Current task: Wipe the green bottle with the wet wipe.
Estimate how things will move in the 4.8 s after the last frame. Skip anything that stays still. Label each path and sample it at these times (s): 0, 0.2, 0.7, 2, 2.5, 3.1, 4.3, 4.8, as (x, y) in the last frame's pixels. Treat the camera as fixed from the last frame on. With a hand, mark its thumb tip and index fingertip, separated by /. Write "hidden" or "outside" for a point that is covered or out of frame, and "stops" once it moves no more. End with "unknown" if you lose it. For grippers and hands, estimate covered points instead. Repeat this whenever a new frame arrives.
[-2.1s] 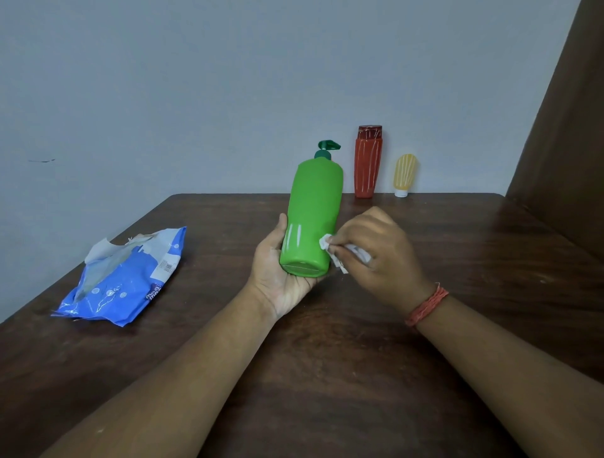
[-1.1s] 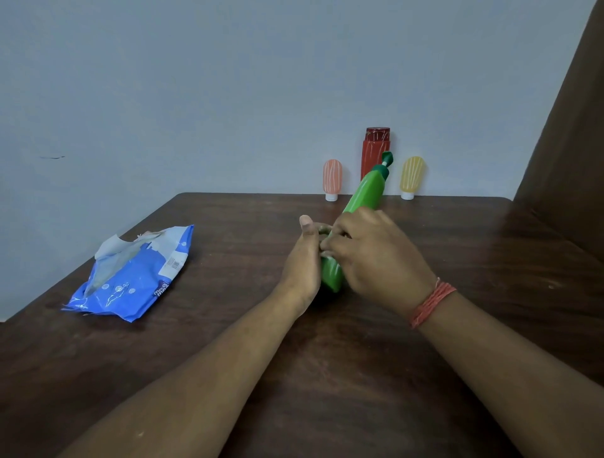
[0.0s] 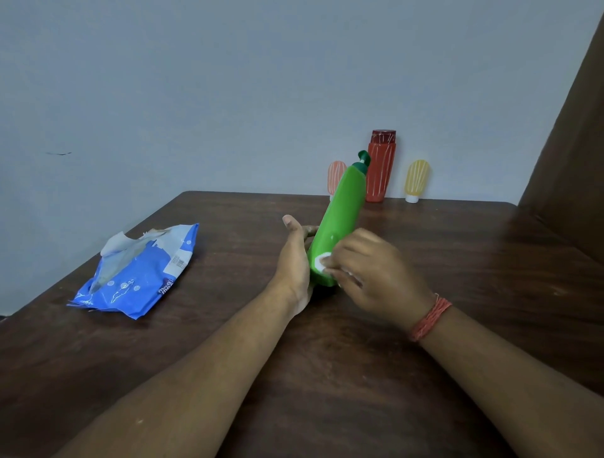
green pump bottle: (339, 220) (336, 222) (349, 222) (308, 225) (306, 232) (307, 231) (322, 214) (337, 215)
white wet wipe: (323, 262) (332, 247) (331, 246) (328, 250) (314, 256) (329, 244) (341, 241) (363, 248)
left hand: (288, 213)/(330, 233) (292, 212)/(332, 235) (305, 214)/(347, 241) (286, 216)/(324, 223) (294, 217)/(331, 230) (292, 214)/(325, 222) (296, 222)/(332, 225) (311, 221)/(348, 232)
right hand: (328, 265)/(329, 264) (337, 247)/(337, 247) (339, 249)/(332, 244) (334, 248)/(334, 249) (320, 253)/(327, 263) (335, 237)/(344, 251) (344, 238)/(343, 238) (361, 231)/(361, 231)

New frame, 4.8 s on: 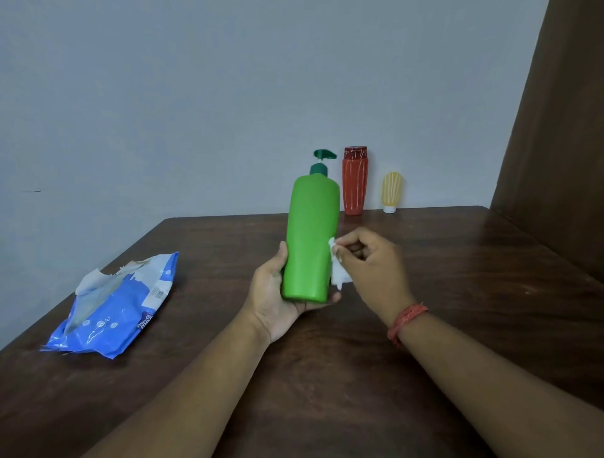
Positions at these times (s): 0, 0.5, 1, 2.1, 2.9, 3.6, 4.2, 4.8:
green pump bottle: (311, 234) (339, 247) (353, 261) (303, 232) (343, 256) (352, 256) (310, 225) (282, 229)
white wet wipe: (338, 265) (383, 230) (377, 200) (303, 267) (354, 215) (393, 208) (340, 259) (315, 270)
left hand: (286, 242)/(323, 251) (315, 250)/(345, 263) (338, 257)/(349, 267) (252, 235)/(315, 242) (310, 245)/(342, 264) (326, 248)/(347, 260) (273, 228)/(328, 243) (243, 231)/(289, 244)
right hand: (335, 249)/(334, 249) (384, 217)/(381, 208) (387, 205)/(381, 197) (313, 269)/(305, 267) (365, 219)/(356, 213) (399, 208)/(392, 205) (337, 251)/(339, 241) (308, 273)/(309, 259)

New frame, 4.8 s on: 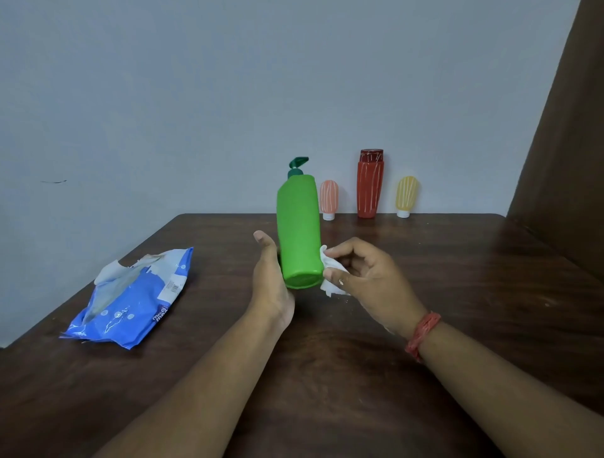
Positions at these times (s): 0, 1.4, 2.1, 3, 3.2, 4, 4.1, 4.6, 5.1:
green pump bottle: (299, 229) (313, 226) (308, 229) (343, 243) (366, 254) (363, 254) (363, 253) (386, 245) (381, 247)
white wet wipe: (332, 271) (324, 254) (327, 266) (371, 233) (415, 226) (399, 215) (386, 216) (416, 196) (412, 203)
left hand: (261, 229)/(306, 244) (290, 243)/(323, 240) (289, 247)/(318, 244) (320, 249)/(351, 265) (341, 257)/(362, 269) (336, 258)/(356, 268) (336, 257)/(355, 269) (361, 267)/(356, 264) (359, 263)/(350, 262)
right hand: (324, 274)/(326, 260) (334, 262)/(326, 259) (335, 270)/(330, 266) (375, 237)/(371, 231) (417, 218)/(413, 210) (402, 221)/(395, 207) (399, 221)/(390, 210) (434, 204)/(421, 190) (430, 217)/(414, 200)

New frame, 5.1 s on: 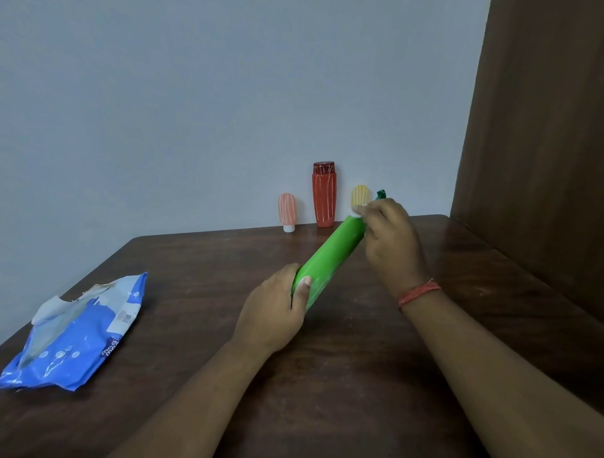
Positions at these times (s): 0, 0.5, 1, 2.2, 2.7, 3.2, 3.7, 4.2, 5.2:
green pump bottle: (331, 256) (336, 260) (334, 264) (332, 270) (312, 262) (302, 254) (309, 265) (305, 266) (323, 263)
white wet wipe: (357, 212) (361, 220) (368, 204) (382, 196) (357, 220) (333, 234) (349, 241) (351, 243) (344, 213)
left hand: (310, 274)/(305, 273) (312, 277)/(307, 273) (304, 269)/(313, 286) (300, 271)/(316, 286) (290, 267)/(306, 272) (282, 263)/(303, 268) (287, 267)/(305, 274) (281, 265)/(309, 280) (302, 265)/(303, 281)
right hand: (373, 224)/(358, 210) (386, 229)/(366, 214) (378, 226)/(378, 209) (387, 206)/(386, 189) (359, 224)/(352, 213) (338, 239)/(334, 232) (350, 242)/(348, 235) (352, 238)/(353, 230) (363, 222)/(348, 211)

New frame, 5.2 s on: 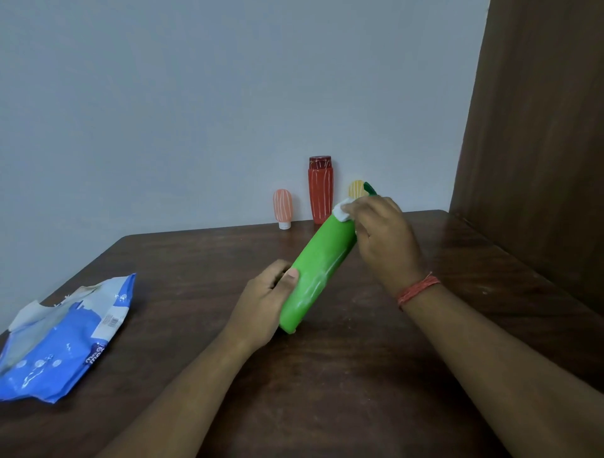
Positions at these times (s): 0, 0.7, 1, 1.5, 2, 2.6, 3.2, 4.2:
green pump bottle: (320, 263) (307, 260) (302, 240) (301, 240) (294, 241) (253, 245) (279, 244) (299, 255)
white wet wipe: (343, 210) (312, 230) (284, 257) (274, 273) (272, 270) (271, 277) (294, 254) (302, 253)
left hand: (298, 265)/(300, 282) (261, 254)/(299, 267) (254, 246)/(300, 257) (247, 249)/(296, 259) (231, 251)/(285, 260) (219, 255)/(271, 256) (245, 255)/(291, 261) (276, 260)/(300, 261)
right hand: (362, 219)/(346, 207) (329, 242)/(311, 230) (306, 270)/(281, 261) (293, 286)/(275, 284) (291, 279)/(271, 273) (277, 284)/(276, 285) (299, 257)/(296, 255) (314, 260)/(302, 255)

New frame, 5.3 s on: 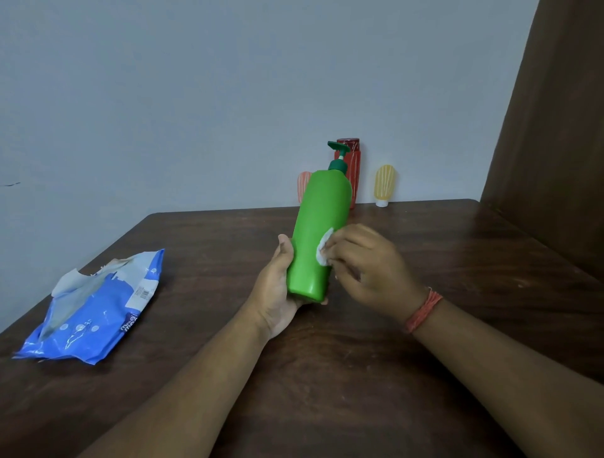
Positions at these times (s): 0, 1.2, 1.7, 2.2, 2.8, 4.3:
green pump bottle: (319, 230) (347, 251) (340, 247) (352, 256) (318, 230) (344, 247)
white wet wipe: (325, 247) (389, 193) (392, 220) (368, 204) (305, 259) (355, 199)
left hand: (287, 234)/(318, 242) (317, 246)/(338, 259) (307, 245)/(339, 253) (328, 249)/(343, 266) (263, 232)/(320, 245) (312, 243)/(336, 257)
right hand: (334, 253)/(327, 254) (393, 201)/(386, 195) (389, 206)/(383, 199) (384, 211)/(366, 204) (320, 268)/(305, 268) (376, 224)/(349, 207)

